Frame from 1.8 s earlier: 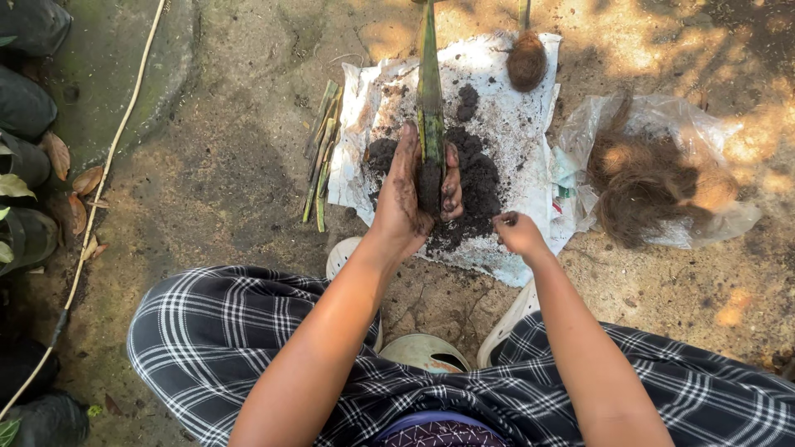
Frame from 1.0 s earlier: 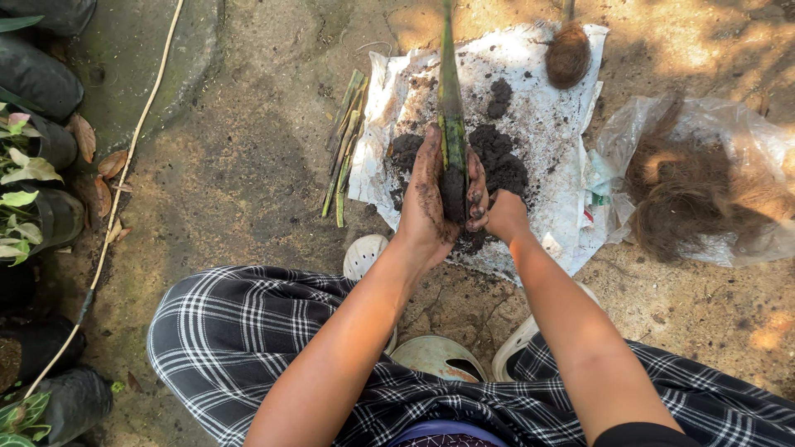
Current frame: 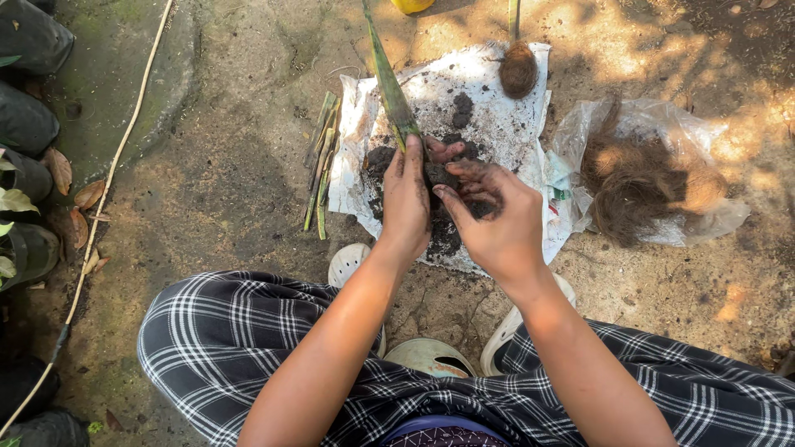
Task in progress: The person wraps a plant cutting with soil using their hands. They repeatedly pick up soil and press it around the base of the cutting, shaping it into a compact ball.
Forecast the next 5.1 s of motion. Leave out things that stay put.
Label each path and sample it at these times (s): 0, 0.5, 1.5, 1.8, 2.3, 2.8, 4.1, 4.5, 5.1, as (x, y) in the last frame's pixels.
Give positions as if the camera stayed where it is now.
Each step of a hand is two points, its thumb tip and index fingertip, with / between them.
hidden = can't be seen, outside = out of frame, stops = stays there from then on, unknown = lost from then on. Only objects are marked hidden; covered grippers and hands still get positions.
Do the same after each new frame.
snake plant leaf cutting with soil ball: (401, 118) (393, 165) (466, 186) (500, 225) (593, 421) outside outside outside outside
left hand: (409, 137)/(436, 146) (425, 188)/(433, 197) (479, 245)/(505, 211) (502, 308)/(543, 241) outside outside outside outside outside
right hand: (446, 196)/(457, 175) (446, 276)/(438, 249) (539, 264)/(477, 219) (513, 302)/(490, 290) outside outside outside outside outside

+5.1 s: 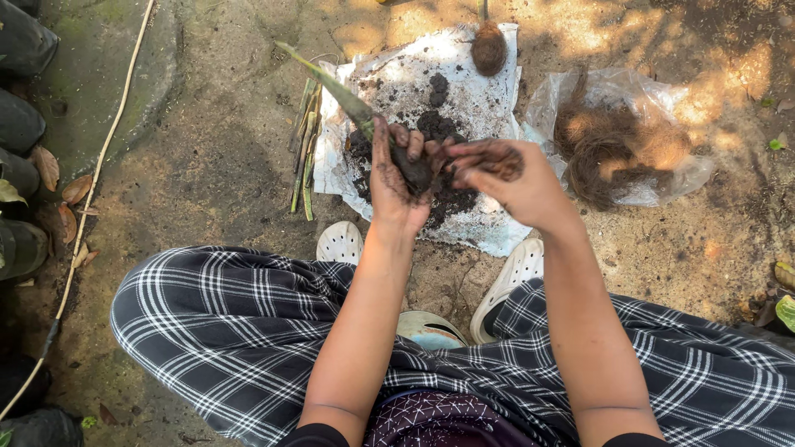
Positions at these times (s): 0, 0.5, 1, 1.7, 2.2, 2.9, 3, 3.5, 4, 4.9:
snake plant leaf cutting with soil ball: (368, 118) (419, 101) (430, 104) (405, 117) (405, 116) (413, 102) (420, 90) (435, 80) (451, 70) (423, 79)
left hand: (375, 123)/(401, 147) (440, 109)/(449, 141) (444, 118)/(457, 127) (420, 137)/(438, 156) (426, 139)/(440, 159) (401, 123)/(443, 134) (413, 116)/(446, 124) (415, 105)/(450, 109) (441, 107)/(474, 112) (446, 107)/(454, 108)
right hand: (461, 178)/(454, 154) (493, 170)/(487, 136) (537, 137)/(530, 125) (467, 195)/(465, 171) (465, 201)/(461, 179) (476, 116)/(476, 102) (484, 113)/(486, 95) (490, 137)/(491, 116) (484, 137)/(490, 121) (489, 155)/(470, 127)

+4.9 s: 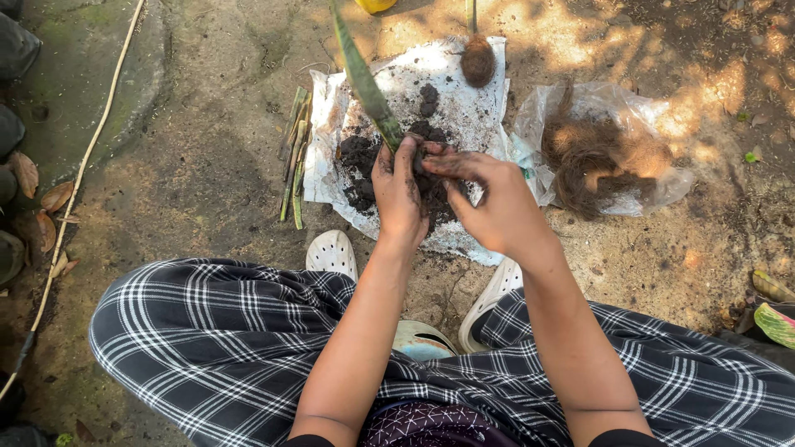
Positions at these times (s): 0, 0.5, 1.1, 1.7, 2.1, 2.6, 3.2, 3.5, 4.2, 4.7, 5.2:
snake plant leaf cutting with soil ball: (381, 114) (386, 114) (438, 112) (454, 119) (464, 117) (458, 112) (405, 112) (403, 110) (355, 116) (369, 113) (359, 114)
left hand: (408, 140)/(416, 141) (416, 136)/(418, 154) (451, 154)/(443, 132) (458, 163)/(470, 122) (435, 175)/(480, 137) (461, 164)/(464, 134) (399, 137)/(442, 152) (395, 138)/(431, 126) (370, 132)/(387, 159) (384, 131)/(400, 159) (376, 130)/(392, 161)
right hand: (447, 193)/(428, 164) (485, 155)/(470, 146) (486, 149)/(442, 140) (499, 151)/(464, 162) (489, 156)/(459, 161) (515, 143)/(464, 147) (458, 158)/(434, 149) (436, 185)/(434, 155) (446, 201)/(447, 148) (430, 207)/(441, 142) (426, 200)/(448, 141)

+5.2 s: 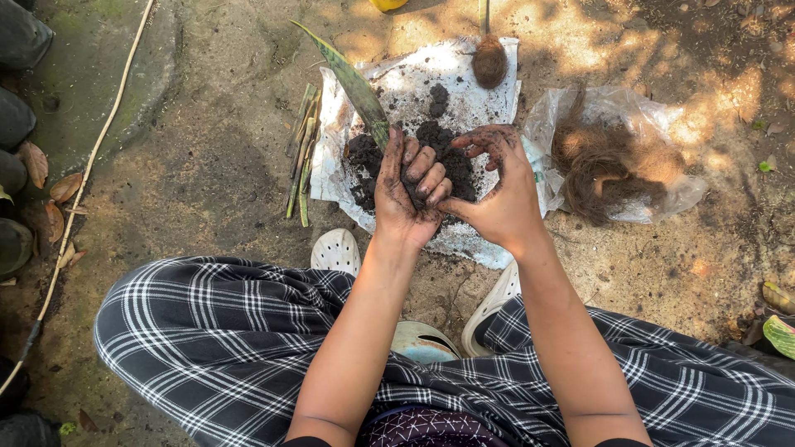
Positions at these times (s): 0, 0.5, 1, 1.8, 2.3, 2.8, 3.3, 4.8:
snake plant leaf cutting with soil ball: (373, 115) (375, 121) (382, 117) (464, 113) (487, 118) (504, 120) (399, 116) (513, 132)
left hand: (389, 132)/(404, 163) (396, 137)/(413, 162) (398, 137)/(417, 170) (455, 162)/(451, 137) (483, 159)/(474, 137) (484, 175)/(488, 150) (419, 138)/(435, 150) (522, 221)/(507, 194)
right hand: (436, 203)/(460, 144) (435, 210)/(452, 143) (441, 204)/(454, 143) (490, 158)/(441, 152) (516, 151)/(479, 157) (529, 146)/(483, 144) (485, 165)/(456, 174) (500, 165)/(501, 149)

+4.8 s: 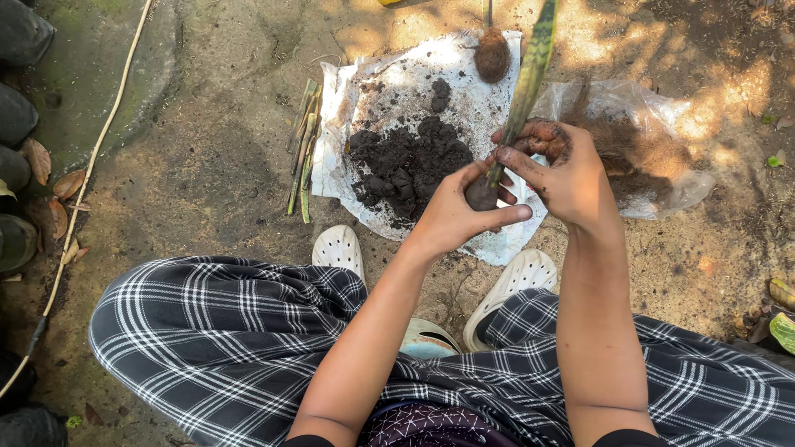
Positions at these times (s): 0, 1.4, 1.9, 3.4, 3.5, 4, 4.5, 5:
snake plant leaf cutting with soil ball: (515, 122) (507, 137) (515, 125) (414, 133) (411, 134) (398, 134) (392, 132) (396, 125)
left hand: (524, 213)/(509, 185) (462, 157)/(502, 213) (496, 182)/(506, 186) (407, 158)/(428, 168) (403, 159)/(426, 169) (389, 159)/(415, 172) (386, 159)/(411, 169) (389, 149)/(413, 166)
right hand: (503, 155)/(504, 139) (515, 162)/(532, 130) (506, 157)/(502, 139) (414, 220)/(416, 202) (401, 223)/(402, 198) (433, 229)/(429, 231) (418, 239)/(422, 240) (402, 222)/(405, 205)

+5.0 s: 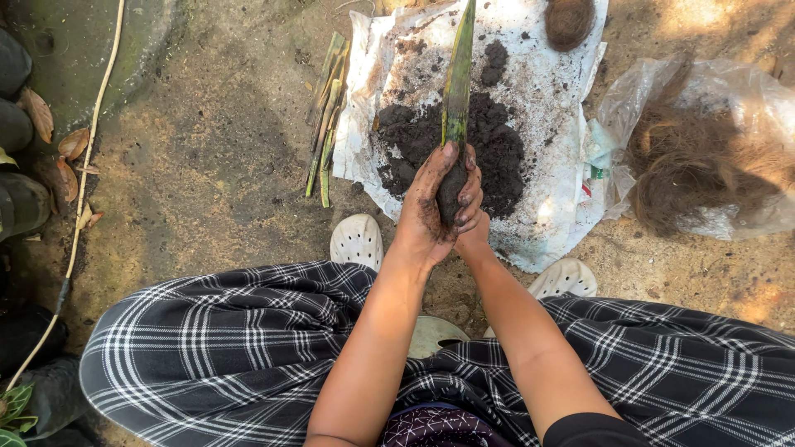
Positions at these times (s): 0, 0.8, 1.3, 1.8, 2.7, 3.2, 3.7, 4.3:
snake plant leaf cutting with soil ball: (455, 118) (446, 103) (459, 99) (485, 87) (468, 95) (442, 99) (421, 109) (342, 107)
left hand: (444, 146)/(468, 165) (421, 121)/(463, 141) (427, 116)/(475, 141) (478, 127)/(505, 129) (462, 124)/(500, 123) (478, 134)/(482, 128) (457, 126)/(461, 130) (371, 118)/(398, 134)
right hand: (438, 198)/(443, 178) (532, 134)/(519, 154) (526, 137)/(533, 165) (598, 110)/(585, 140) (503, 177)/(518, 153) (490, 212)/(481, 164) (489, 195)/(486, 170) (450, 249)/(432, 187)

